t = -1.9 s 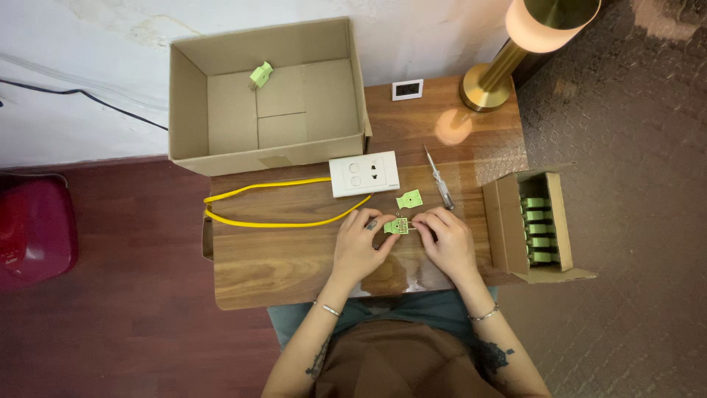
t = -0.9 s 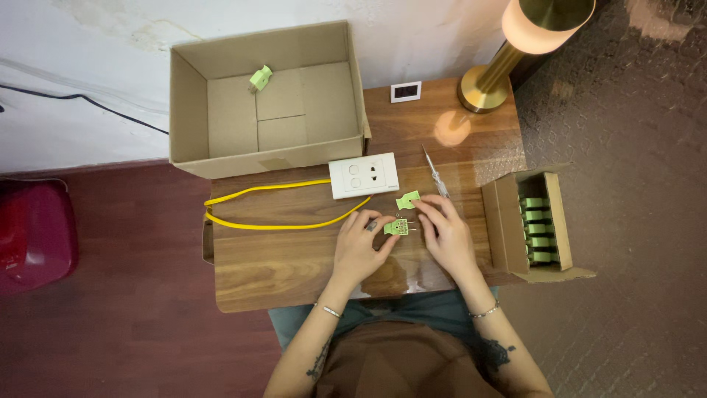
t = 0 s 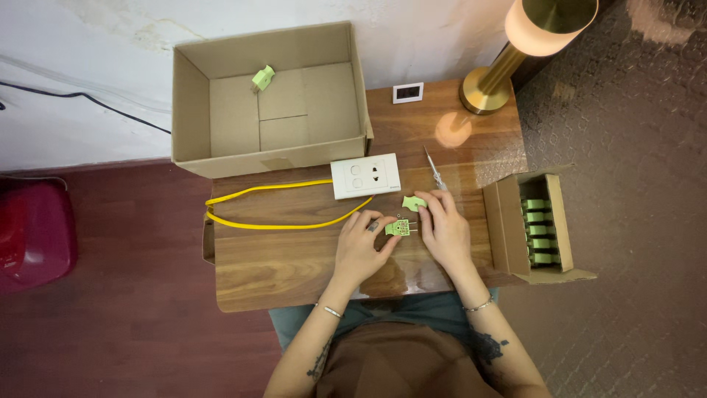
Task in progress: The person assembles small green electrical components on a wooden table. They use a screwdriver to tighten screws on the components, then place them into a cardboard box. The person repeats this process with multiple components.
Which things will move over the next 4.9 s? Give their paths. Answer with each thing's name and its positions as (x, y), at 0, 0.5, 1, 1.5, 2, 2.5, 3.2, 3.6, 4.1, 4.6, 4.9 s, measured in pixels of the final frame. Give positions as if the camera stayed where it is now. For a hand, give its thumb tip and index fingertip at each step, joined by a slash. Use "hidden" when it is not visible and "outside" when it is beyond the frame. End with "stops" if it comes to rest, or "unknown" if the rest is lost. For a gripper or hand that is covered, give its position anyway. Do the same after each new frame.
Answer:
green plug cover: (413, 203) (414, 204) (407, 220) (400, 227) stops
left hand: (395, 237)/(392, 221) (396, 236)/(392, 221) (393, 239)/(390, 212) (391, 240)/(390, 217) (391, 239)/(390, 221) (392, 234)/(390, 225) (392, 236)/(393, 225) (389, 230)/(391, 224) (379, 226)/(385, 219) stops
right hand: (418, 208)/(413, 194) (412, 213)/(415, 194) (407, 229)/(406, 210) (398, 236)/(398, 218) (398, 236)/(397, 219) (399, 238)/(398, 222) (403, 236)/(404, 229) (404, 232)/(407, 223) stops

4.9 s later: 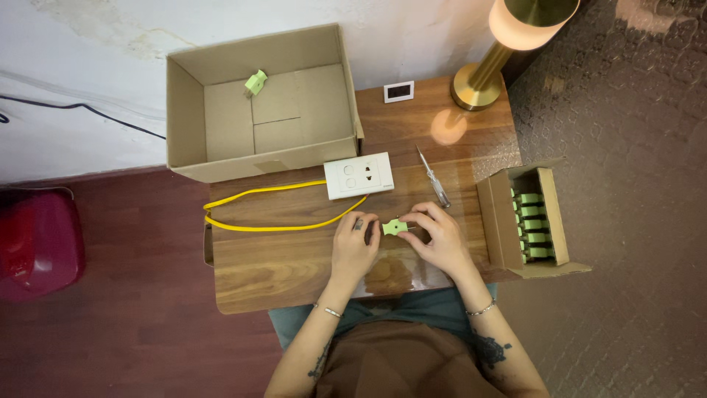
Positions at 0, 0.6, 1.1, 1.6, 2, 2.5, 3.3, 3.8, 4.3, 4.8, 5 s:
green plug body with prongs: (394, 228) (399, 227) (399, 226) (399, 226) (399, 229) (400, 231) (390, 208) (390, 209) (394, 213) stops
green plug cover: (394, 227) (401, 226) (401, 225) (401, 225) (400, 229) (400, 230) (390, 208) (390, 209) (395, 213) stops
left hand: (372, 221)/(373, 218) (390, 229)/(392, 225) (390, 232)/(392, 224) (389, 234)/(394, 224) (382, 239)/(393, 230) (388, 240)/(395, 228) (385, 216)/(386, 209) (386, 216)/(386, 208) (389, 220)/(388, 210) stops
right hand: (397, 231)/(399, 219) (397, 232)/(398, 218) (397, 232)/(399, 218) (398, 232)/(398, 217) (400, 239)/(400, 219) (401, 230)/(401, 219) (399, 220)/(398, 213) stops

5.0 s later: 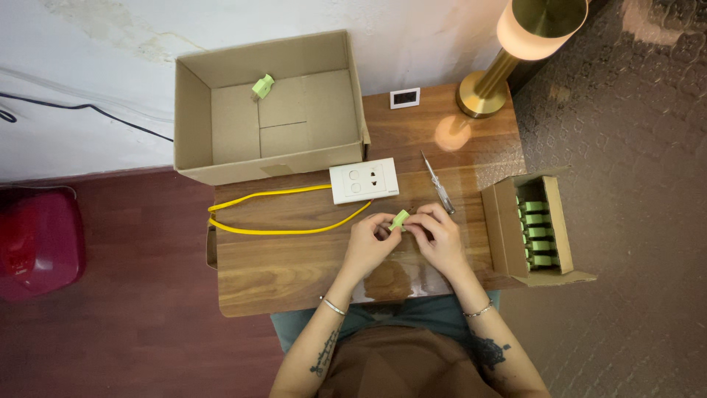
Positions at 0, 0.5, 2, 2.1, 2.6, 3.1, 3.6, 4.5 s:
clear-handled screwdriver: (437, 185) (437, 185) (425, 235) (424, 237) (421, 235) (420, 229) stops
right hand: (403, 222)/(403, 223) (420, 211)/(418, 206) (426, 248)/(427, 244) (427, 250)/(426, 243) (424, 246)/(424, 239) (422, 234)/(423, 223) (425, 234)/(424, 222) (421, 232)/(422, 217)

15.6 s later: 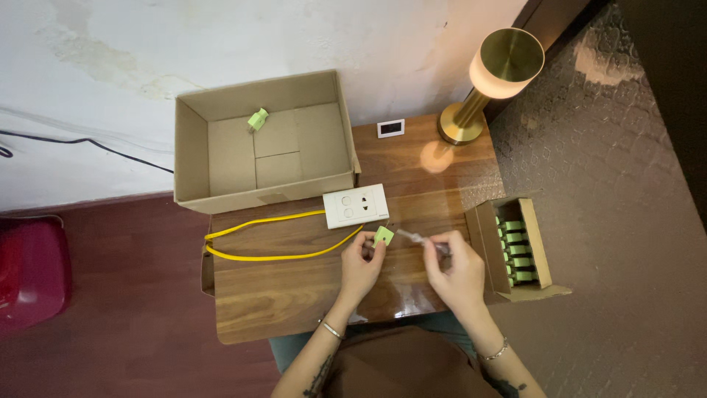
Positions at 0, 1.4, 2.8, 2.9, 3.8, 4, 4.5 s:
green plug body with prongs: (383, 237) (431, 238) hidden hidden hidden (519, 216) (519, 216)
green plug cover: (383, 237) (427, 238) hidden hidden hidden hidden hidden
clear-handled screwdriver: (420, 239) (413, 213) stops
left hand: (379, 242)/(377, 238) (426, 241)/(421, 233) (519, 205)/(517, 210) (519, 203)/(516, 209) (515, 212)/(515, 210) (497, 227)/(497, 216) (270, 111)/(271, 108)
right hand: (424, 245)/(427, 243) (422, 228)/(426, 216) (424, 222)/(427, 210) (423, 222)/(426, 212) (424, 222)/(425, 212) (430, 219)/(431, 212) (424, 223)/(425, 213)

